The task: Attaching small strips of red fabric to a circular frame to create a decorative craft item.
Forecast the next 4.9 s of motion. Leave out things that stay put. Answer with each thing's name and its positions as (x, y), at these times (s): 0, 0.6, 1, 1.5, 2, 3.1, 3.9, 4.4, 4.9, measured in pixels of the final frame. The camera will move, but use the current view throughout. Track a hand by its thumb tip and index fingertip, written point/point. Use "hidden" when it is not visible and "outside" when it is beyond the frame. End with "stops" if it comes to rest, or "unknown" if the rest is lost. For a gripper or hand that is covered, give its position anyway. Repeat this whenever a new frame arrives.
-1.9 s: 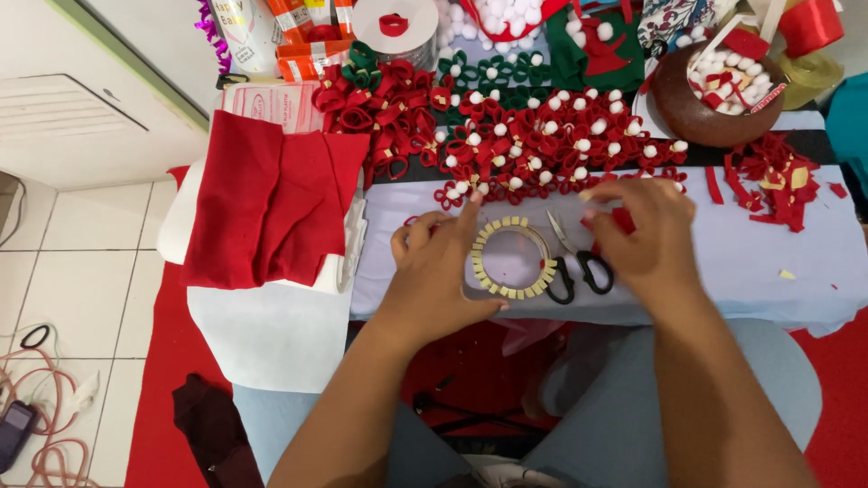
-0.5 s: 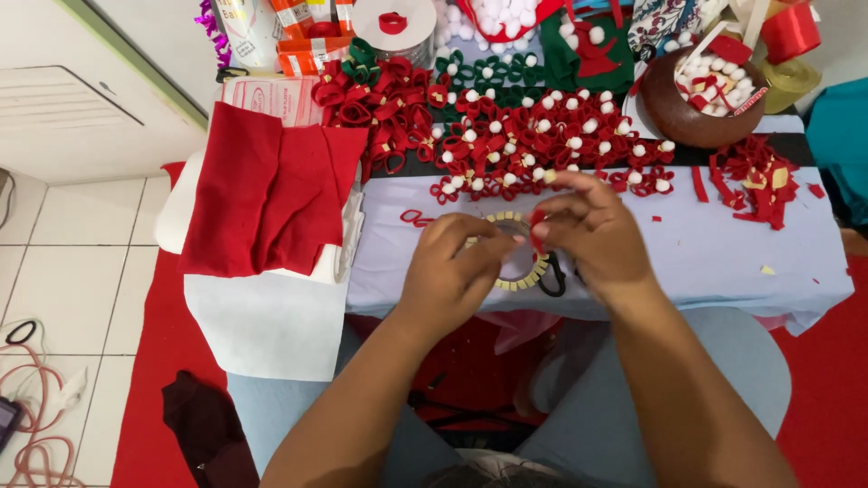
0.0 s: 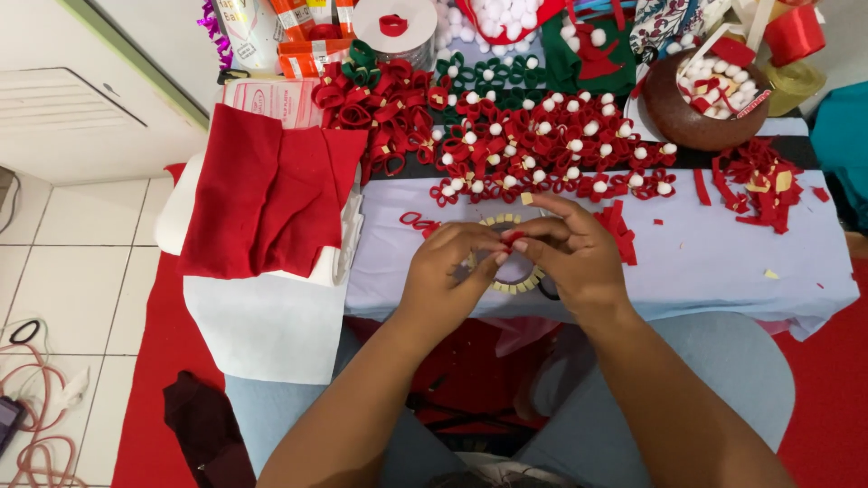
small red fabric strip: (513, 239) (508, 238) (505, 237) (506, 237) (510, 242) (509, 245) (502, 251) stops
small yellow tape piece: (526, 198) (531, 196) (530, 201) (530, 199) (534, 204) (551, 198) hidden hidden hidden
left hand: (504, 254)/(506, 247) (507, 247)/(504, 241) (504, 243)/(502, 237) (504, 245)/(504, 236) (505, 247)/(501, 230) (501, 253)/(491, 214) (499, 257)/(485, 215) (502, 260)/(498, 221) (508, 262)/(507, 217)
right hand: (516, 245)/(530, 195) (512, 247)/(535, 195) (510, 248)/(533, 200) (512, 246)/(537, 199) (518, 252)/(542, 202) (518, 247)/(554, 198) (512, 252)/(519, 254) stops

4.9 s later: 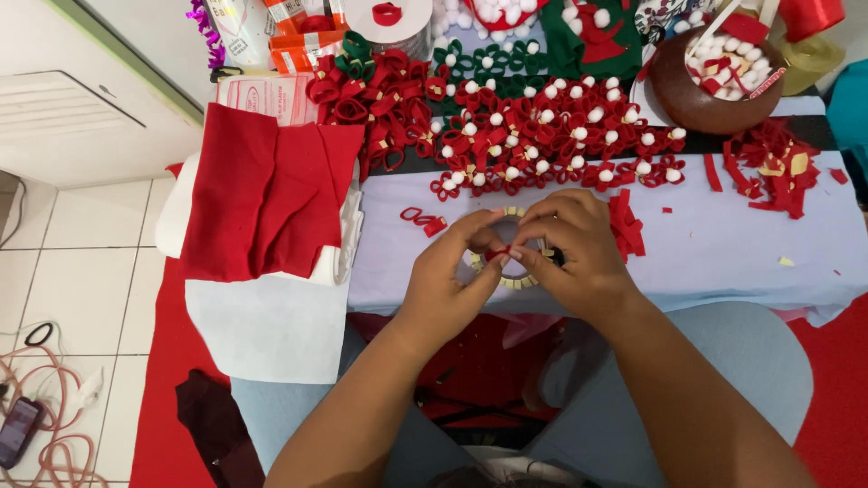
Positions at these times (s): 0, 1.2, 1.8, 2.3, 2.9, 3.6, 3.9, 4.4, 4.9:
small red fabric strip: (498, 251) (496, 241) (495, 245) (496, 250) (492, 253) (480, 257) (483, 255) (489, 252) (495, 249)
left hand: (503, 258)/(501, 212) (494, 250)/(485, 211) (493, 251)/(486, 213) (499, 256)/(496, 217) (503, 258)/(494, 217) (492, 253)/(487, 243) (487, 247)/(481, 257) stops
right hand: (510, 244)/(518, 245) (509, 232)/(508, 230) (511, 240)/(506, 230) (510, 249)/(505, 239) (509, 247)/(509, 246) (509, 246)/(515, 240) (507, 242)/(515, 246) (507, 245)/(510, 249) (506, 241)/(505, 243)

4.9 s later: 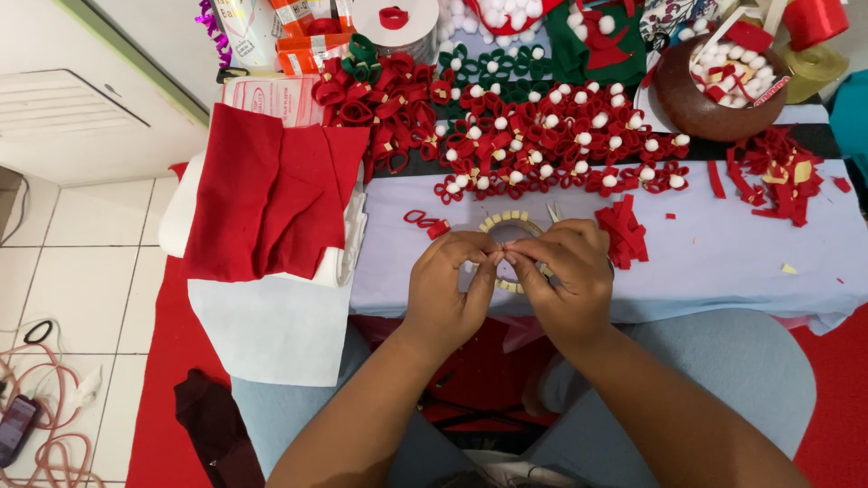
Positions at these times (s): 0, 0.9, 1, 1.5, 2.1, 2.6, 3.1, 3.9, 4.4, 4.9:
small red fabric strip: (499, 251) (510, 251) (513, 251) (508, 251) (499, 244) (499, 243) (416, 206) hidden hidden (421, 209)
small red fabric strip: hidden hidden hidden hidden hidden hidden hidden (617, 222) (586, 195) (504, 254)
left hand: (495, 250)/(487, 259) (497, 250)/(503, 249) (499, 252)/(505, 250) (487, 252)/(480, 214) (482, 247)/(479, 217) (480, 247)/(482, 224) (393, 212)/(394, 173) (413, 202)/(409, 180) (432, 217)/(414, 177) (499, 257)/(496, 234)
right hand: (510, 244)/(509, 246) (511, 247)/(514, 245) (512, 249)/(514, 243) (516, 253)/(521, 251) (512, 245)/(513, 232) (512, 240)/(513, 236) (616, 214)/(638, 233) (612, 228)/(627, 245) (585, 205)/(595, 209) (509, 256)/(513, 256)

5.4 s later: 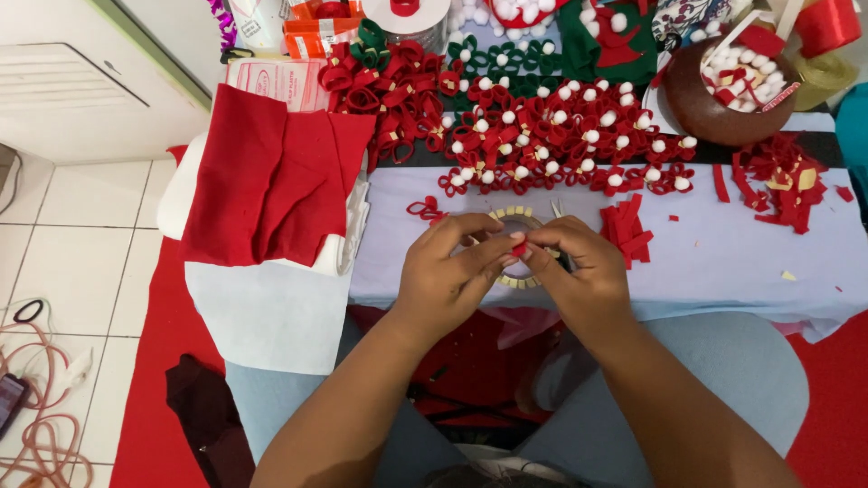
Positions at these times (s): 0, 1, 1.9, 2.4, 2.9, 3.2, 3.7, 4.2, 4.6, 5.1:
small red fabric strip: (519, 249) (507, 253) (514, 247) (516, 244) (499, 236) (495, 225) (487, 218) (486, 219) (496, 225) (509, 238)
left hand: (512, 250)/(515, 239) (501, 240)/(498, 242) (497, 240)/(504, 245) (510, 244)/(511, 237) (499, 236)/(500, 227) (494, 229)/(492, 219) (484, 222)/(486, 213) (485, 221)/(485, 214) (495, 230)/(494, 221) (511, 241)/(511, 234)
right hand: (522, 242)/(521, 248) (507, 263)/(510, 250) (508, 247)/(516, 250) (517, 242)/(520, 240) (559, 209)/(558, 203) (527, 219)/(532, 203) (522, 216)/(526, 212) (520, 226)/(519, 219) (519, 245)/(522, 238) (531, 242)/(526, 243)

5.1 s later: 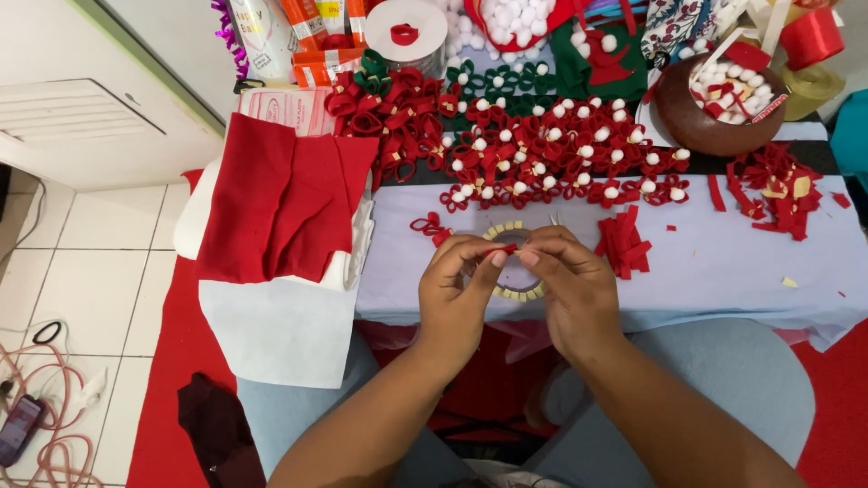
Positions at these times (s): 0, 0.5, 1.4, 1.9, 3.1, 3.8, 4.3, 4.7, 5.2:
left hand: (505, 252)/(505, 245) (509, 255)/(509, 247) (517, 263)/(518, 254) (520, 265)/(514, 255) (512, 259)/(512, 253) (513, 260)/(516, 257) (500, 250)/(501, 247) (505, 253)/(507, 248) (508, 255)/(511, 251)

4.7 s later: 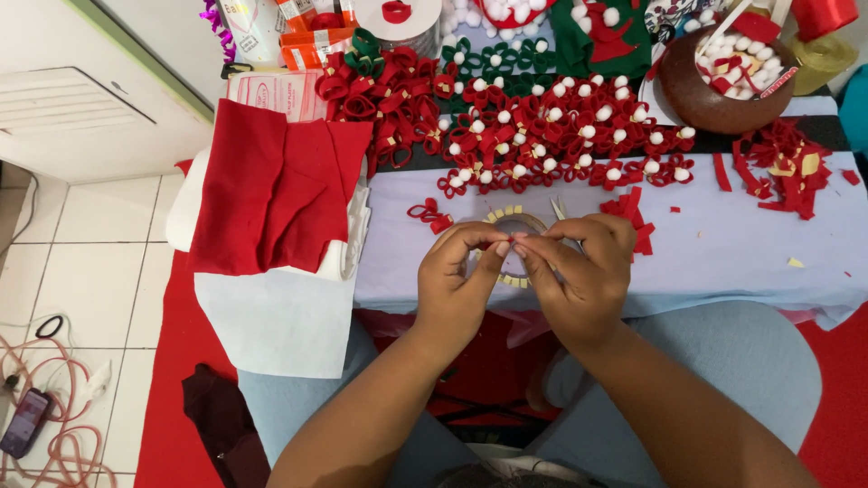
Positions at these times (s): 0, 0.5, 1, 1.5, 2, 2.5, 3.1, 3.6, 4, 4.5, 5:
small red fabric strip: (509, 240) (513, 242) (515, 242) (515, 247) (510, 243) (489, 236) (422, 204) (421, 213) (422, 209) (415, 190) (415, 190)
small red fabric strip: hidden hidden hidden hidden hidden hidden hidden hidden hidden (626, 201) (589, 213)
left hand: (504, 242)/(506, 237) (507, 244)/(511, 239) (507, 243)/(513, 241) (508, 247)/(511, 240) (506, 248)/(505, 223) (486, 238)/(488, 228) (405, 208)/(407, 197) (434, 220)/(425, 200) (439, 206)/(430, 182) (473, 226)/(480, 217) (515, 258)/(528, 248)
right hand: (520, 235)/(522, 238) (520, 235)/(520, 236) (524, 233)/(523, 232) (518, 246)/(528, 239) (524, 240)/(525, 237) (515, 246)/(528, 209) (663, 169)/(662, 173) (681, 159)/(671, 162) (650, 175)/(645, 175) (636, 193)/(637, 196) (653, 196)/(654, 188)

